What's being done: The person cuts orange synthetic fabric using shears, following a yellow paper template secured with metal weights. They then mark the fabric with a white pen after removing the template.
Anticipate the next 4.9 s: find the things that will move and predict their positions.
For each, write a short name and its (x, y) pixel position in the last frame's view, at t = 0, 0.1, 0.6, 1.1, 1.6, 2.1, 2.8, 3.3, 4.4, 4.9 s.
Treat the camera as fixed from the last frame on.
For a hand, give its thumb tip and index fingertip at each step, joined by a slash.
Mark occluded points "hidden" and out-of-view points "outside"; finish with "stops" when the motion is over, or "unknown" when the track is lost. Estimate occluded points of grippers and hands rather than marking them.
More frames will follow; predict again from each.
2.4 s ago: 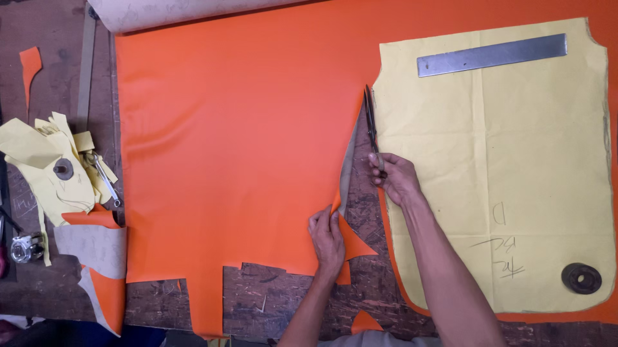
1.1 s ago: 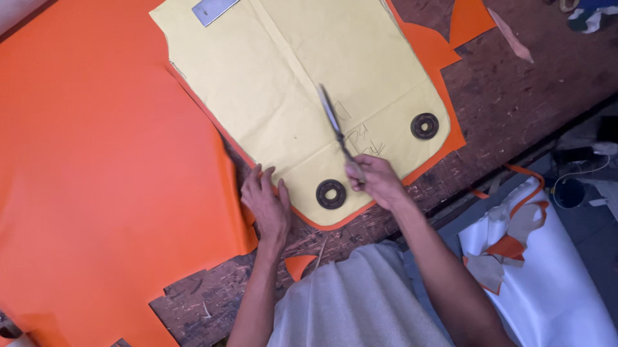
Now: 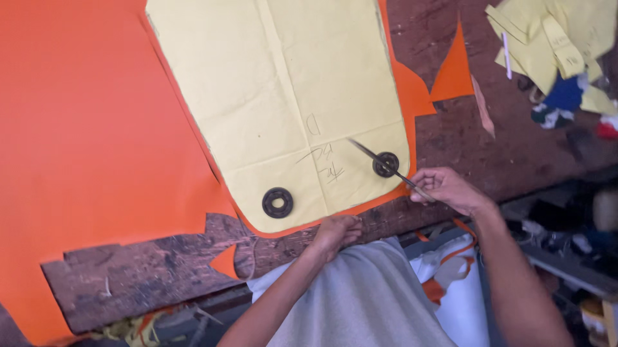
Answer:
large metal shears: (390, 169) (402, 172) (456, 146) (428, 154) (431, 154) (431, 153) (431, 153) (428, 154) (429, 159) (425, 161)
left hand: (353, 218)/(359, 221) (361, 218)/(367, 220) (384, 191)/(387, 189) (394, 180)/(395, 181) stops
right hand: (414, 197)/(409, 188) (431, 192)/(426, 186) (485, 145)/(480, 140) (458, 149)/(452, 147) (459, 147)/(454, 144) (460, 148)/(455, 146) (460, 147)/(456, 145) (460, 148)/(452, 145) (462, 153)/(454, 151) (458, 156)/(450, 154)

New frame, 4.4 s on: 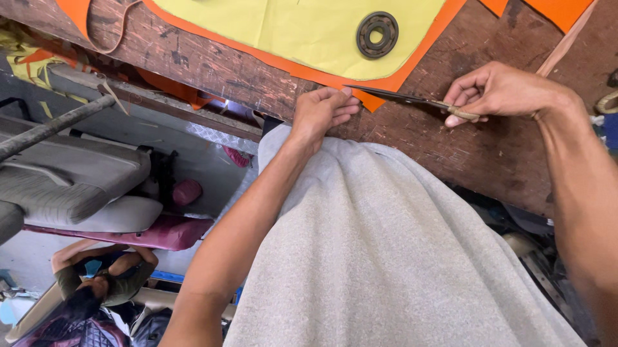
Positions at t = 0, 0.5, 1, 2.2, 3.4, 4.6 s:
large metal shears: (409, 100) (402, 99) (396, 97) (378, 90) (362, 82) (348, 81)
thin orange fabric strip: (367, 101) (365, 102) (367, 100) (363, 97) (350, 88) (337, 87)
left hand: (346, 89)/(350, 99) (347, 91)/(352, 97) (347, 90)/(353, 96) (331, 84)/(337, 85) (322, 83)/(327, 84) (293, 71)/(299, 72)
right hand: (451, 122)/(447, 114) (442, 122)/(438, 114) (432, 119)/(430, 112) (417, 114)/(416, 107) (399, 107)/(399, 101) (385, 107)/(384, 96)

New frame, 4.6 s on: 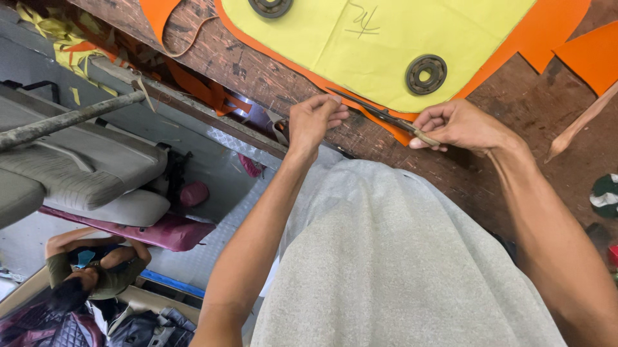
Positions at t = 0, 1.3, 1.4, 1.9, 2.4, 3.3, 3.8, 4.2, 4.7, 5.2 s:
large metal shears: (384, 116) (366, 109) (368, 106) (482, 99) (420, 174) (368, 112) (381, 100) (383, 104) (382, 106) (380, 111)
thin orange fabric strip: (374, 119) (361, 116) (352, 126) hidden hidden hidden hidden hidden hidden hidden
left hand: (337, 97)/(341, 99) (338, 108)/(344, 108) (322, 116)/(326, 117) (337, 65)/(348, 47) (458, 92)/(472, 102) (446, 73)/(467, 84) (436, 69)/(468, 80) (443, 71)/(475, 78) (439, 73)/(475, 76) (437, 75)/(475, 76)
right hand: (415, 145)/(415, 135) (393, 135)/(394, 126) (401, 137)/(400, 128) (462, 146)/(460, 135) (390, 189)/(392, 184) (330, 102)/(334, 105) (349, 84)/(349, 89) (349, 87)/(347, 92) (350, 90)/(349, 96) (348, 97)/(349, 103)

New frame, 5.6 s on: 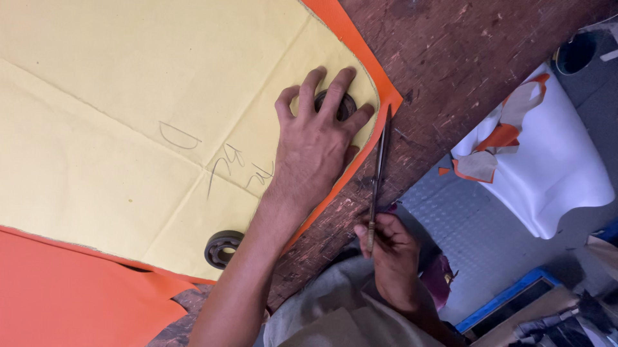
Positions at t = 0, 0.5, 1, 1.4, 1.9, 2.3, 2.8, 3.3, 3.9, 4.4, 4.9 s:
large metal shears: (377, 181) (386, 174) (393, 168) (397, 167) (407, 159) (413, 155) (416, 150) (417, 138) (420, 131) (420, 126) (418, 117)
right hand: (360, 228)/(364, 220) (371, 223)/(375, 215) (382, 219)/(386, 212) (389, 218)/(392, 208) (401, 211)/(406, 200) (414, 209)/(419, 196) (421, 203)/(423, 190) (424, 194)/(426, 179) (429, 188)/(432, 172) (430, 180)/(432, 165) (435, 174)/(437, 155)

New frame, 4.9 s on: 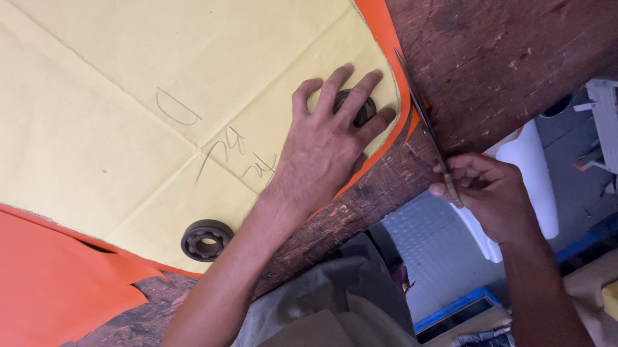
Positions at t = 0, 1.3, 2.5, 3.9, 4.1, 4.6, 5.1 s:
large metal shears: (428, 131) (428, 102) (424, 98) (407, 57) (407, 56) (401, 58) (388, 53)
left hand: (361, 151)/(390, 112) (362, 145)/(392, 105) (343, 85)/(335, 5) (346, 88)/outside (347, 87)/outside (312, 35)/outside (303, 38)/outside
right hand: (434, 190)/(439, 171) (439, 162)/(441, 143) (437, 159)/(437, 139) (426, 123)/(426, 100) (425, 118)/(426, 99) (418, 121)/(418, 100) (409, 117)/(408, 97)

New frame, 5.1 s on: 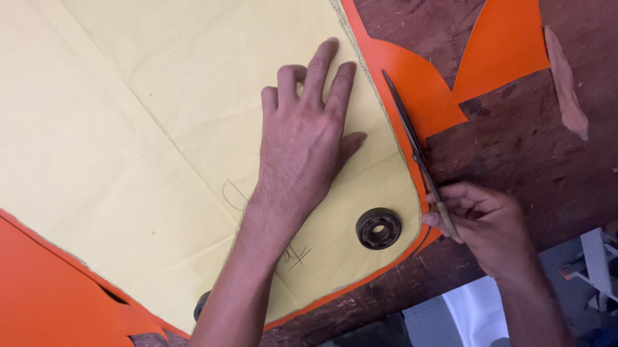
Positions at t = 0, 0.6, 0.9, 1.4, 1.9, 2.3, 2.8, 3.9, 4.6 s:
large metal shears: (419, 157) (415, 143) (416, 141) (413, 126) (407, 113) (403, 96) (412, 110) (431, 146) (407, 102)
left hand: (353, 143)/(345, 65) (355, 145)/(345, 60) (357, 144)/(348, 59) (357, 146)/(346, 58) (359, 147)/(346, 57) (364, 147)/(347, 57) (363, 146)/(348, 56) (332, 68)/outside (326, 75)/outside
right hand: (428, 219)/(431, 199) (422, 206)/(425, 187) (424, 205)/(425, 184) (422, 192)/(424, 171) (416, 180)/(418, 159) (413, 165)/(415, 146) (419, 178)/(422, 158) (442, 210)/(440, 191) (414, 170)/(416, 151)

